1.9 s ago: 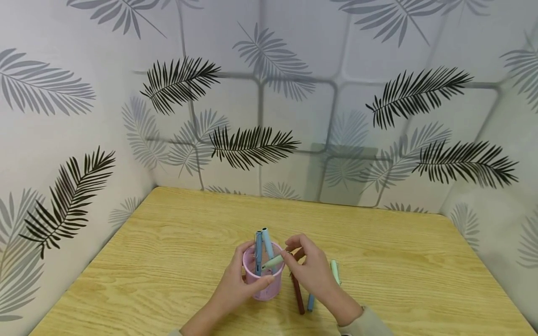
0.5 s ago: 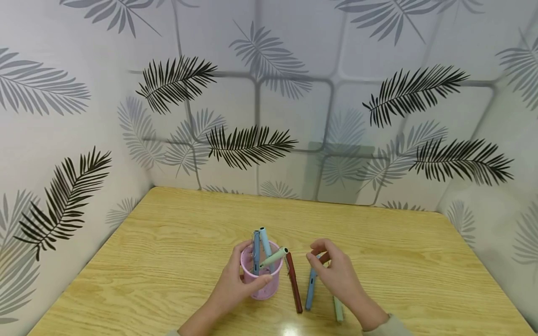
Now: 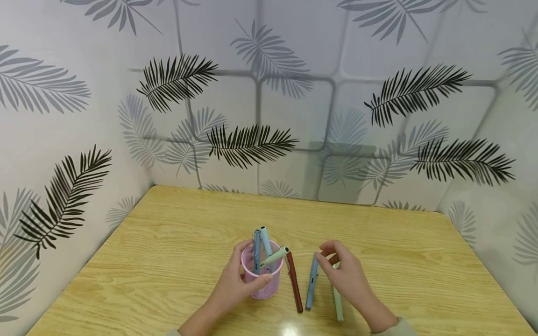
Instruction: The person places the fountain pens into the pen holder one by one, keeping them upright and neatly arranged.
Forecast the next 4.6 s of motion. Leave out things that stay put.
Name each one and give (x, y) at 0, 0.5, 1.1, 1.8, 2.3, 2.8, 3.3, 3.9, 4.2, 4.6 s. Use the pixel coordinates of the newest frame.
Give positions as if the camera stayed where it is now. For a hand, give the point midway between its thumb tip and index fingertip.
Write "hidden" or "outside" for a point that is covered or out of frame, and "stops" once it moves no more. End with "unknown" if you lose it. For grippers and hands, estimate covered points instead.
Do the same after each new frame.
light green fountain pen: (337, 297) (337, 297) (337, 297) (337, 297) (337, 290) (340, 291) (344, 291) (349, 290) (346, 286) (343, 284)
right hand: (315, 246) (323, 248) (329, 254) (332, 264) (328, 265) (329, 266) (332, 264) (335, 261) (334, 257) (330, 255)

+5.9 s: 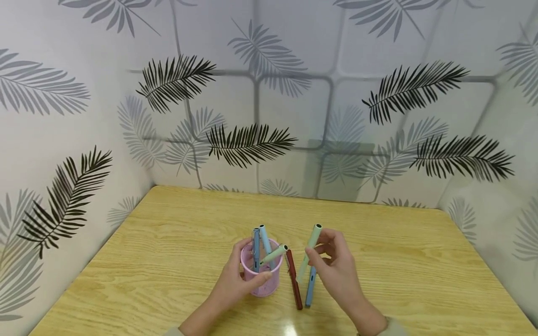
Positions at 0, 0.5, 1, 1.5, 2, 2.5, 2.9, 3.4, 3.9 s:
light green fountain pen: (308, 252) (299, 243) (289, 242) (282, 248) (278, 255) (274, 263) stops
right hand: (309, 235) (301, 228) (294, 228) (286, 234) (284, 240) (286, 243) (289, 245) (294, 245) (300, 244)

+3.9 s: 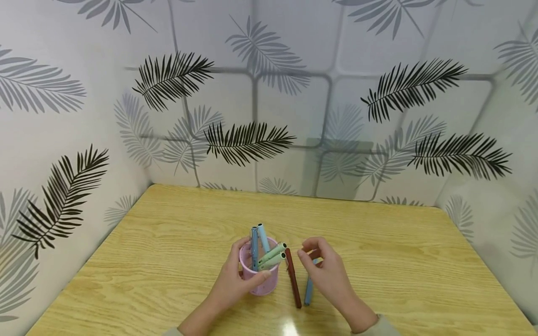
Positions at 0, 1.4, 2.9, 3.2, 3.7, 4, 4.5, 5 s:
blue fountain pen: (309, 283) (309, 283) (315, 278) (315, 277) (313, 272) (314, 266) (313, 259) (311, 252)
right hand: (299, 242) (309, 248) (310, 259) (311, 259) (307, 251) (308, 246) (308, 240) (308, 235)

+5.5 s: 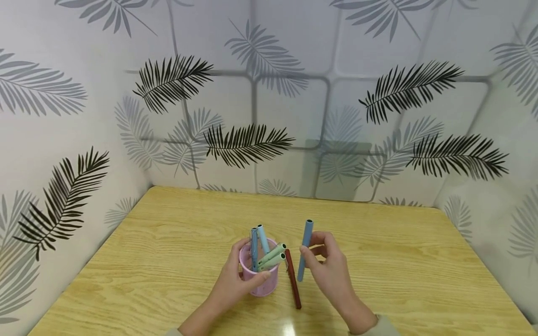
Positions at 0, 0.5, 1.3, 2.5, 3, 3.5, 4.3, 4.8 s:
blue fountain pen: (304, 250) (292, 249) (279, 256) (247, 255) stops
right hand: (302, 236) (292, 237) (282, 246) (287, 251) (291, 250) (294, 250) (291, 256) (288, 258)

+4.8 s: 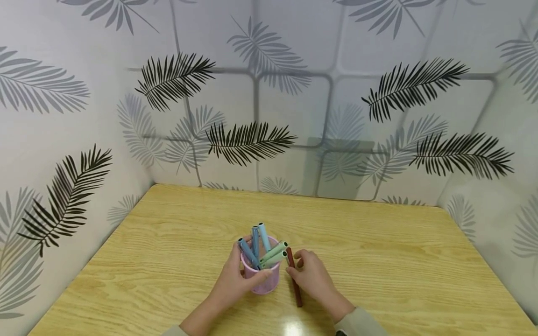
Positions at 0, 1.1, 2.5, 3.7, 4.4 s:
dark red fountain pen: (295, 277) (298, 278) (302, 267) (298, 256) (292, 248)
right hand: (290, 256) (293, 262) (298, 248) (297, 241) (293, 238)

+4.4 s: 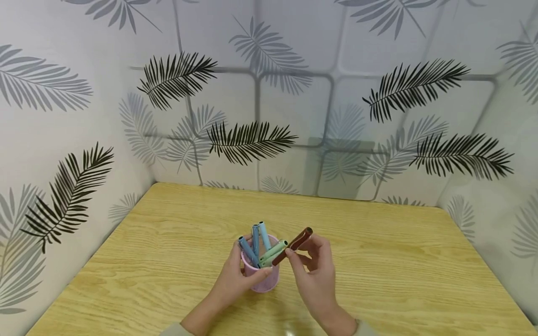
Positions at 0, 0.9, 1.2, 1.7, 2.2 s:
dark red fountain pen: (293, 246) (277, 255) (274, 259) (251, 258) (251, 258)
right hand: (293, 237) (278, 249) (279, 250) (276, 251) (283, 253)

